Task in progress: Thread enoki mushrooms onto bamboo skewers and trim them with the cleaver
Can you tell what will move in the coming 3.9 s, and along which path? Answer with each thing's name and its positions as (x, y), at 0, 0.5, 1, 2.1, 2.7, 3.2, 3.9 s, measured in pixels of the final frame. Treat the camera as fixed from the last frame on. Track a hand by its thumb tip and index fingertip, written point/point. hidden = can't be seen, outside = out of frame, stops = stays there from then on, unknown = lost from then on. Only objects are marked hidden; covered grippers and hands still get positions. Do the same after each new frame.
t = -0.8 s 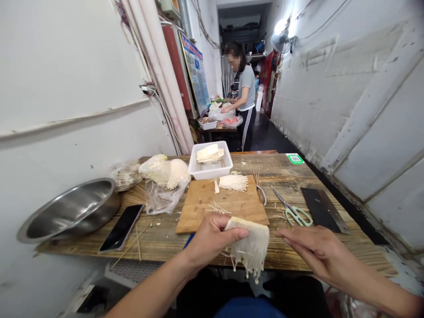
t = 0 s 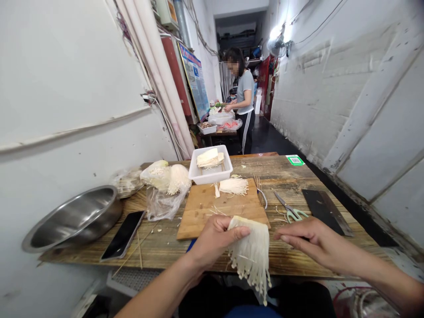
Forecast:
wide enoki mushroom bunch: (251, 250) (259, 253) (261, 264) (241, 194) (244, 207) (242, 207) (239, 207)
bamboo skewer: (274, 233) (280, 237) (278, 240) (236, 221) hidden hidden hidden
left hand: (250, 230)/(253, 231) (249, 231)/(253, 237) (256, 233)/(260, 234) (238, 196)/(241, 196) (231, 222)/(229, 205) (234, 231)/(233, 211) (233, 232)/(236, 216)
right hand: (281, 240)/(269, 244) (288, 246)/(278, 252) (279, 246)/(279, 265) (245, 222)/(238, 207) (240, 230)/(236, 218) (244, 233)/(238, 224) (244, 235)/(238, 226)

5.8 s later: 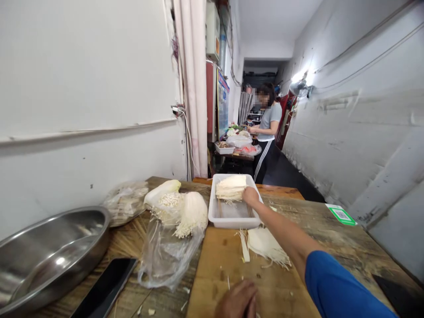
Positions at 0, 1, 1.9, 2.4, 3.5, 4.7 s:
fan-shaped enoki mushroom bunch: (267, 245) (267, 245) (288, 263) (288, 284) (292, 285) outside
bamboo skewer: hidden hidden hidden (307, 248) outside outside
left hand: (250, 299)/(258, 286) (257, 254)/(263, 232) (277, 278)/(308, 287) (290, 316)/(292, 266) (301, 283)/(295, 272) outside
right hand: (241, 192)/(243, 189) (330, 282)/(331, 277) (310, 259)/(310, 254) (308, 241)/(308, 240) outside outside

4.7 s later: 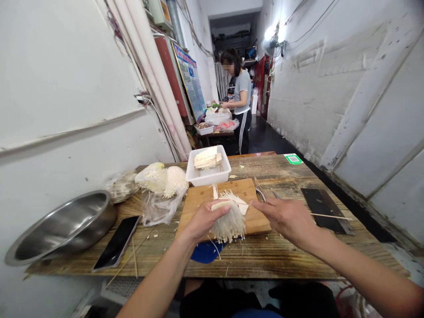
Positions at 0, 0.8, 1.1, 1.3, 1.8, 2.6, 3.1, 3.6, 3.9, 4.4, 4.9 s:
fan-shaped enoki mushroom bunch: (227, 222) (231, 227) (234, 230) (236, 230) (239, 231) (246, 236) (251, 240) (252, 231) (254, 238) (259, 237) (250, 234)
bamboo skewer: (295, 212) (298, 211) (301, 215) (302, 216) (295, 214) (296, 218) (297, 224) (296, 221) (295, 222) (296, 221) (291, 219)
left hand: (231, 207)/(236, 204) (239, 212)/(245, 212) (241, 214)/(247, 214) (244, 215)/(248, 214) (247, 216)/(250, 208) unknown
right hand: (266, 209)/(252, 204) (270, 213)/(256, 211) (272, 216)/(258, 212) (272, 216)/(258, 212) (269, 215)/(255, 213) (275, 220)/(260, 219) (278, 227)/(260, 225) (282, 221)/(265, 219) (281, 223)/(263, 221) (278, 220)/(263, 218) (282, 218)/(274, 223)

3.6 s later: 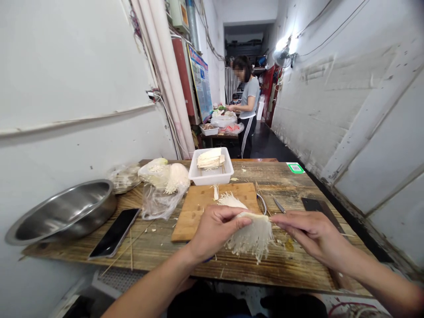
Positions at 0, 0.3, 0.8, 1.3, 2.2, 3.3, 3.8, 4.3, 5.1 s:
fan-shaped enoki mushroom bunch: (252, 234) (254, 241) (259, 240) (249, 237) (241, 225) hidden (210, 159) stops
tapered enoki mushroom bunch: (231, 201) (231, 201) (231, 201) (231, 201) (231, 201) (231, 201) (231, 201) (231, 201) (237, 209)
small enoki mushroom sliver: (216, 193) (216, 193) (216, 193) (216, 193) (216, 193) (216, 193) (216, 193) (211, 200) (226, 220)
bamboo skewer: (298, 227) (297, 228) (298, 228) (292, 226) (274, 212) hidden hidden hidden hidden
left hand: (252, 220)/(255, 216) (255, 223)/(258, 220) (261, 225)/(263, 219) (255, 220)/(256, 220) (245, 204)/(242, 214) (194, 213)/(199, 204) (206, 204)/(215, 197) (208, 200)/(216, 196) (239, 217)/(248, 206)
right hand: (284, 226)/(268, 223) (283, 228)/(266, 225) (280, 225)/(265, 222) (284, 224)/(275, 228) (268, 214)/(261, 215) unknown

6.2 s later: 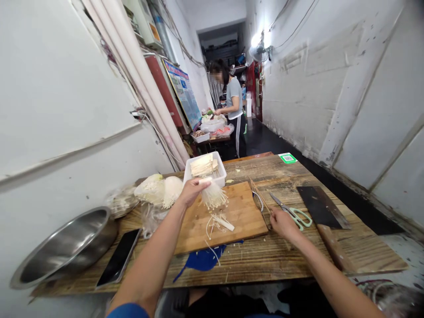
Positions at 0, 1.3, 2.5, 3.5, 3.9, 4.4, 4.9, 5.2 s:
tapered enoki mushroom bunch: (212, 193) (225, 242) (232, 248) (245, 257) (247, 261) (251, 261) (248, 262) (252, 273)
bamboo skewer: (269, 212) (312, 230) (316, 248) (328, 251) (330, 252) (328, 255) (307, 251) (306, 261)
left hand: (210, 184)/(211, 183) (221, 227)/(227, 224) (234, 232)/(239, 232) (249, 241)/(254, 233) (248, 243)/(256, 241) (250, 242)/(257, 234) (244, 243)/(253, 239) (250, 253)/(259, 254)
right hand: (273, 217)/(266, 210) (282, 230)/(260, 222) (279, 238)/(257, 230) (281, 243)/(255, 236) (283, 247)/(257, 239) (279, 246)/(256, 240) (281, 250)/(255, 248) (277, 257)/(254, 259)

